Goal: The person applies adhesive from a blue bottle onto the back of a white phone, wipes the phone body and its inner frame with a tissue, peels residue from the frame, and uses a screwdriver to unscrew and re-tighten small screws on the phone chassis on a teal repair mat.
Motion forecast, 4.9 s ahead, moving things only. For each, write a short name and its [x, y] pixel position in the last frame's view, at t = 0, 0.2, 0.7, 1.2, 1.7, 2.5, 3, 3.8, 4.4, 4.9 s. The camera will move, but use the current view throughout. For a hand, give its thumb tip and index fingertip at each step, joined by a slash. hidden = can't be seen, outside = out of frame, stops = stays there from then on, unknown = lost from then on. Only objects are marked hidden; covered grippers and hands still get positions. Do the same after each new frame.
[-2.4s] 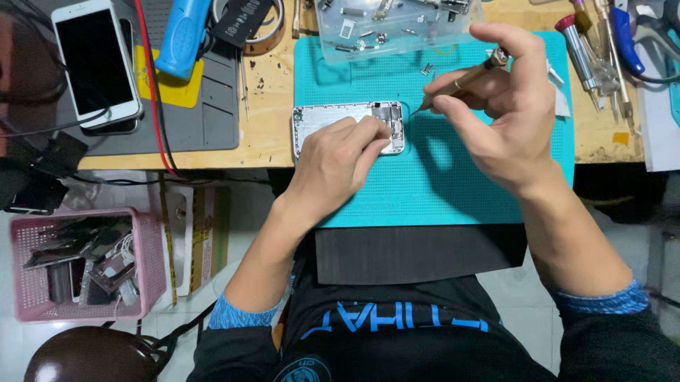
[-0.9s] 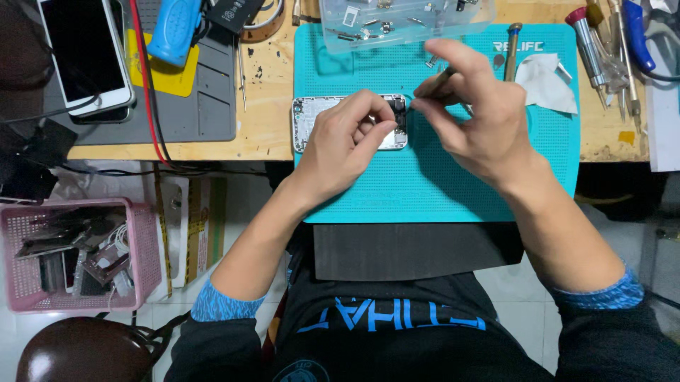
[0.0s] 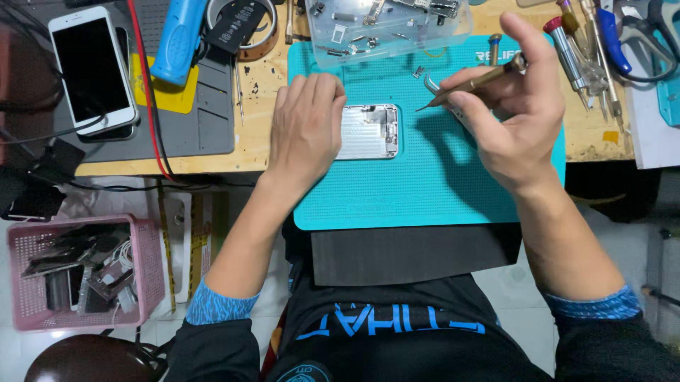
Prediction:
brass precision screwdriver: [473, 83] [499, 75] [497, 73] [490, 71] [491, 76] [475, 82] [489, 77] [471, 91] [471, 92] [474, 86]
silver open phone chassis: [345, 133] [345, 133] [367, 127] stops
left hand: [344, 100]/[338, 97] [344, 97]/[338, 93] [372, 100]/[367, 98] [397, 111]/[397, 105] [400, 122]/[403, 115] [398, 122]/[397, 115] [391, 119]/[386, 115] [396, 126]/[390, 119] [395, 126]/[389, 121] [394, 132]/[390, 125]
right hand: [459, 93]/[509, 28] [485, 83]/[543, 9] [481, 84]/[536, 13] [480, 84]/[497, 58] [476, 90]/[497, 64] [460, 95]/[482, 71] [462, 96]/[542, 14] [440, 111]/[511, 40] [438, 113]/[509, 46] [450, 100]/[501, 41]

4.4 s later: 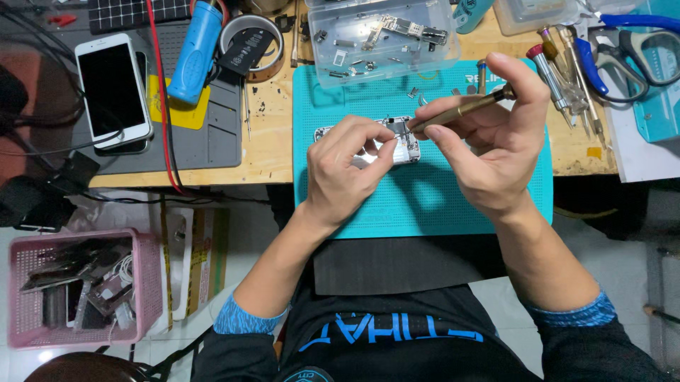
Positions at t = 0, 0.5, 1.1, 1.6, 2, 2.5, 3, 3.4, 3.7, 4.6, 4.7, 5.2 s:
brass precision screwdriver: [461, 109] [464, 104] [451, 110] [443, 112] [437, 105] [433, 105] [425, 105] [428, 102] [449, 108] [456, 123] stops
left hand: [392, 141]/[387, 136] [392, 147]/[388, 140] [403, 163]/[406, 143] [402, 164]/[403, 149] [401, 161]/[399, 150] [403, 148]/[396, 144] [400, 125]/[395, 120] [400, 126]/[393, 125] [400, 133]/[391, 130] [404, 141]/[397, 138] stops
right hand: [432, 129]/[493, 68] [443, 117]/[487, 65] [435, 122]/[460, 73] [429, 124]/[447, 75] [424, 108]/[433, 68] [430, 107]/[434, 69] [424, 115]/[417, 76] [425, 118]/[425, 66] [434, 121]/[465, 66] [438, 134]/[487, 85] [437, 135]/[483, 87] [436, 133]/[478, 82]

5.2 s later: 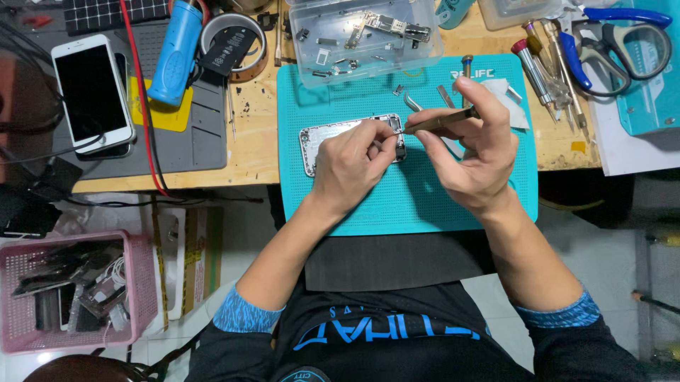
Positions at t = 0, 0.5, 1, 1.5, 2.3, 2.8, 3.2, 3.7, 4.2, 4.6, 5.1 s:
brass precision screwdriver: [439, 120] [438, 111] [425, 113] [413, 106] [412, 107] [415, 105] [411, 105] [448, 12] [416, 14] [438, 15] [475, 76]
left hand: [393, 137]/[386, 134] [383, 137]/[387, 118] [382, 137]/[388, 118] [384, 134]/[389, 113] [382, 131]/[388, 104] [382, 131]/[389, 102] [381, 132]/[388, 103] [358, 104]/[356, 87] [354, 81]/[350, 65] [362, 88]/[353, 67] [398, 133]/[392, 119]
right hand: [423, 131]/[462, 79] [428, 125]/[458, 73] [418, 124]/[433, 70] [416, 119]/[408, 74] [413, 109]/[409, 68] [417, 115]/[414, 73] [415, 122]/[416, 63] [430, 24]/[433, 12] [413, 26]/[411, 10] [431, 25]/[442, 6] [465, 88]/[480, 58]

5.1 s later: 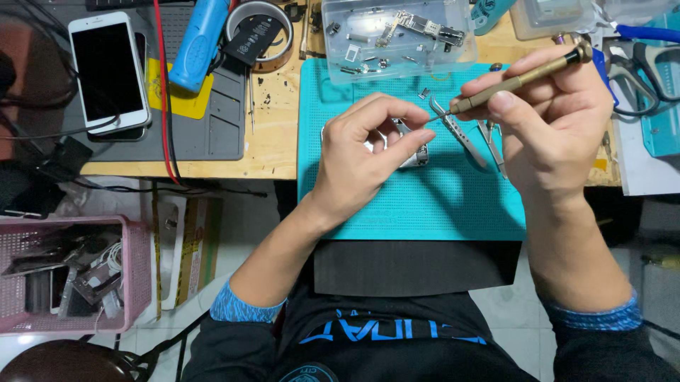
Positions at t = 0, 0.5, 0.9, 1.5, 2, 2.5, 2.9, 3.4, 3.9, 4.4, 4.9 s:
brass precision screwdriver: [512, 84] [518, 100] [518, 105] [519, 109] [517, 108] [482, 110] [471, 122] [464, 129] [456, 131] [435, 132] [440, 122]
left hand: [427, 136]/[422, 122] [428, 141]/[424, 131] [428, 140]/[425, 130] [427, 139]/[422, 131] [429, 141]/[423, 127] [413, 160]/[409, 117] [416, 169]/[412, 115] [418, 172]/[419, 113] [418, 172]/[418, 116] [414, 167]/[415, 115] [417, 170]/[413, 113]
right hand: [500, 95]/[520, 66] [505, 112]/[527, 83] [501, 116]/[526, 87] [499, 119]/[527, 98] [497, 120]/[526, 93] [470, 123]/[515, 66] [458, 130]/[490, 86] [453, 137]/[480, 96] [449, 140]/[467, 99] [431, 138]/[430, 104] [440, 129]/[439, 94]

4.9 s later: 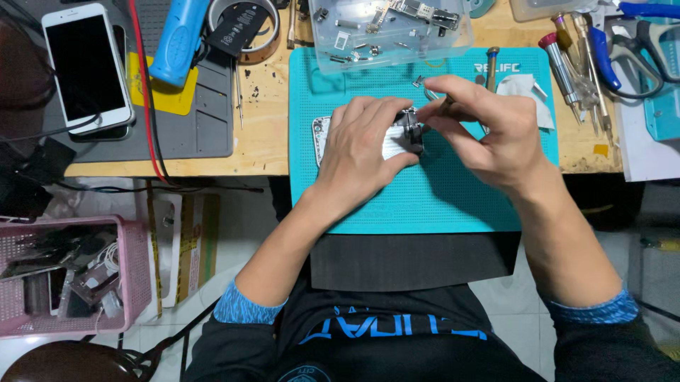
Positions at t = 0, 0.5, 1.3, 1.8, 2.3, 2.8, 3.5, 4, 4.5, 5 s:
brass precision screwdriver: [436, 110] [440, 115] [426, 88] [496, 65] [489, 67] [476, 75] [498, 58] [518, 21] [440, 6] [498, 58]
silver open phone chassis: [368, 136] [369, 136] [332, 152] [375, 132] [365, 137] [374, 136] stops
left hand: [413, 160]/[407, 102] [403, 164]/[402, 79] [355, 178]/[357, 99] [398, 160]/[414, 79] [390, 158]/[416, 81] [399, 160]/[424, 92] [400, 108]/[386, 115] [366, 75]/[362, 53] [368, 78]/[364, 61] [407, 112]/[400, 93]
right hand: [435, 117]/[434, 80] [439, 126]/[440, 75] [420, 95]/[426, 84] [480, 76]/[491, 69] [472, 80]/[486, 70] [460, 86]/[474, 77] [483, 63]/[501, 50] [490, 33]/[520, 11] [425, 10]/[427, 6] [480, 67]/[492, 47]

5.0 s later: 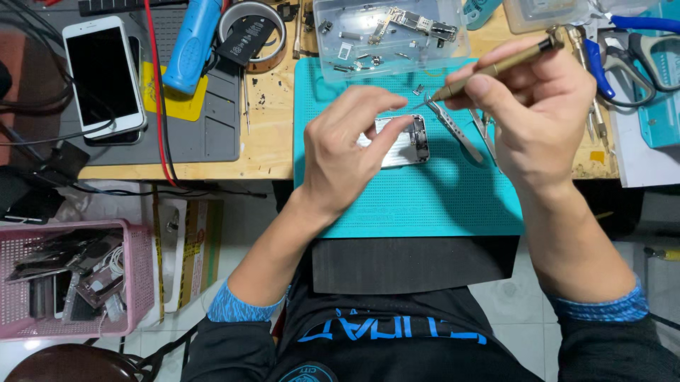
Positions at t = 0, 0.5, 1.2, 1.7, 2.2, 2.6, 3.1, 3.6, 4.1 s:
brass precision screwdriver: [493, 70] [492, 94] [490, 99] [489, 101] [474, 106] [460, 119] [468, 112] [483, 106] [482, 111]
left hand: [407, 120]/[400, 102] [409, 139]/[405, 130] [407, 137]/[403, 130] [410, 137]/[404, 130] [407, 167]/[398, 110] [405, 169]/[400, 107] [406, 169]/[405, 106] stops
right hand: [476, 78]/[488, 59] [478, 101]/[487, 93] [473, 107]/[483, 99] [470, 109]/[481, 101] [461, 118]/[494, 74] [450, 130]/[476, 81] [456, 119]/[489, 79] [469, 113]/[520, 62] [469, 118]/[520, 66]

